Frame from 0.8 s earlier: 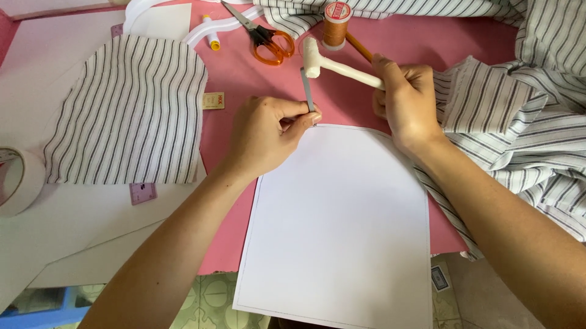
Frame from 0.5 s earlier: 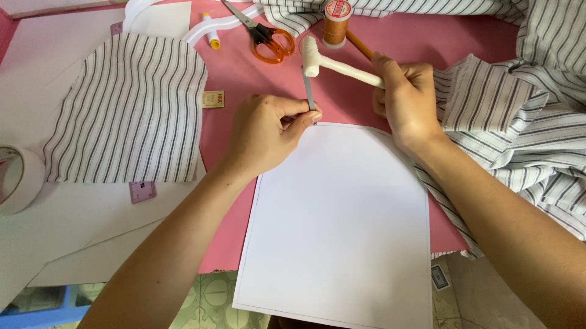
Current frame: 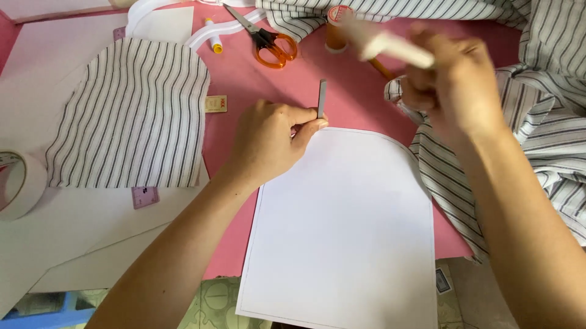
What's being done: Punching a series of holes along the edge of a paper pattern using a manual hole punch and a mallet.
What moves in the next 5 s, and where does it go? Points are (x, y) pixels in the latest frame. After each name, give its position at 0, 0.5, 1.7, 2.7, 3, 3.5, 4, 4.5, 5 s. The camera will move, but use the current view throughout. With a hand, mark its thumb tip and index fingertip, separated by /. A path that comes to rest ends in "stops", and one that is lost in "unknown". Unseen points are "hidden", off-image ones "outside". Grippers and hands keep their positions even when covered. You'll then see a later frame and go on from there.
small white mallet: (392, 46) (373, 55) (365, 43) (362, 66) (359, 68) (357, 69) (372, 76) (375, 74) (356, 73)
slim metal hole punch: (321, 101) (311, 93) (323, 101) (314, 93) (316, 96) (327, 105) (333, 110) (330, 104) (268, 65)
left hand: (323, 119)/(320, 126) (319, 114)/(293, 137) (325, 118)/(326, 120) (323, 114)/(312, 134) (325, 116)/(297, 138) (329, 119)/(321, 130) (333, 121)/(309, 141) (333, 120)/(331, 123) (276, 92)/(277, 113)
right hand: (421, 34)/(408, 49) (395, 53)/(399, 75) (388, 58)/(393, 74) (382, 62)/(393, 88) (382, 63)/(395, 91) (377, 62)/(398, 95) (401, 44)/(435, 89) (406, 51)/(441, 88) (385, 59)/(405, 78)

